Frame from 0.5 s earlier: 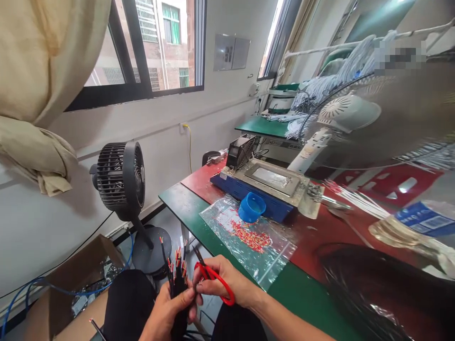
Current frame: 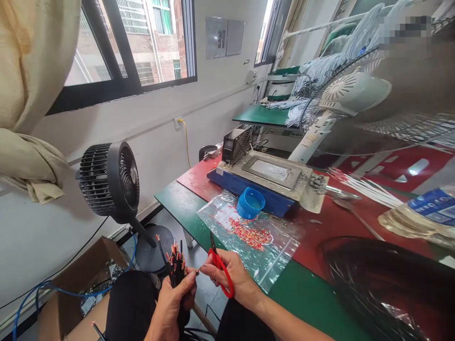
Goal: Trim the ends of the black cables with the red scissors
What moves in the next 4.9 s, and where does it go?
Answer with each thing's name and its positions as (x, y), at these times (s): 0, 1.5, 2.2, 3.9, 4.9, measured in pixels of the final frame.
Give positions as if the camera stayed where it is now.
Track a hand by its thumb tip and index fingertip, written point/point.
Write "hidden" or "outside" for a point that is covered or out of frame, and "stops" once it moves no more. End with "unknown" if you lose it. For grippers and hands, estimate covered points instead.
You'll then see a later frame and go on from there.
red scissors: (220, 267) (212, 284) (215, 284) (227, 285) hidden
bundle of black cables: (178, 278) (171, 283) (184, 291) (185, 275) hidden
left hand: (193, 269)/(194, 274) (184, 269)/(184, 266) (198, 284)/(199, 288) (201, 282)/(197, 290) unknown
right hand: (203, 269)/(208, 275) (196, 282)/(211, 296) (205, 286)/(209, 297) (209, 280)/(213, 297) unknown

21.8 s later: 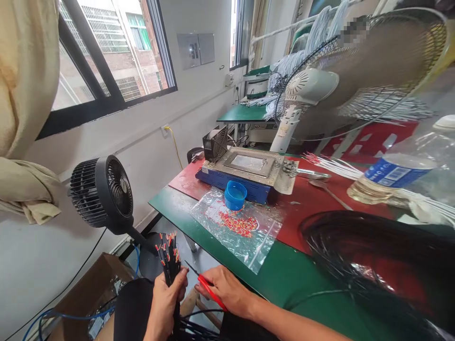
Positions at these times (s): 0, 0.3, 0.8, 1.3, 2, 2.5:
red scissors: (208, 288) (210, 276) (210, 282) (209, 282) stops
bundle of black cables: (171, 272) (175, 280) (178, 283) stops
left hand: (185, 268)/(185, 276) (190, 280)/(192, 276) (194, 283)/(198, 287) (194, 282)/(196, 291) (196, 289)/(198, 294) (194, 287)/(195, 291)
right hand: (197, 287)/(216, 295) (198, 270)/(203, 288) (196, 280)/(203, 295) (195, 274)/(198, 295) (197, 278)/(203, 298) (197, 276)/(204, 296)

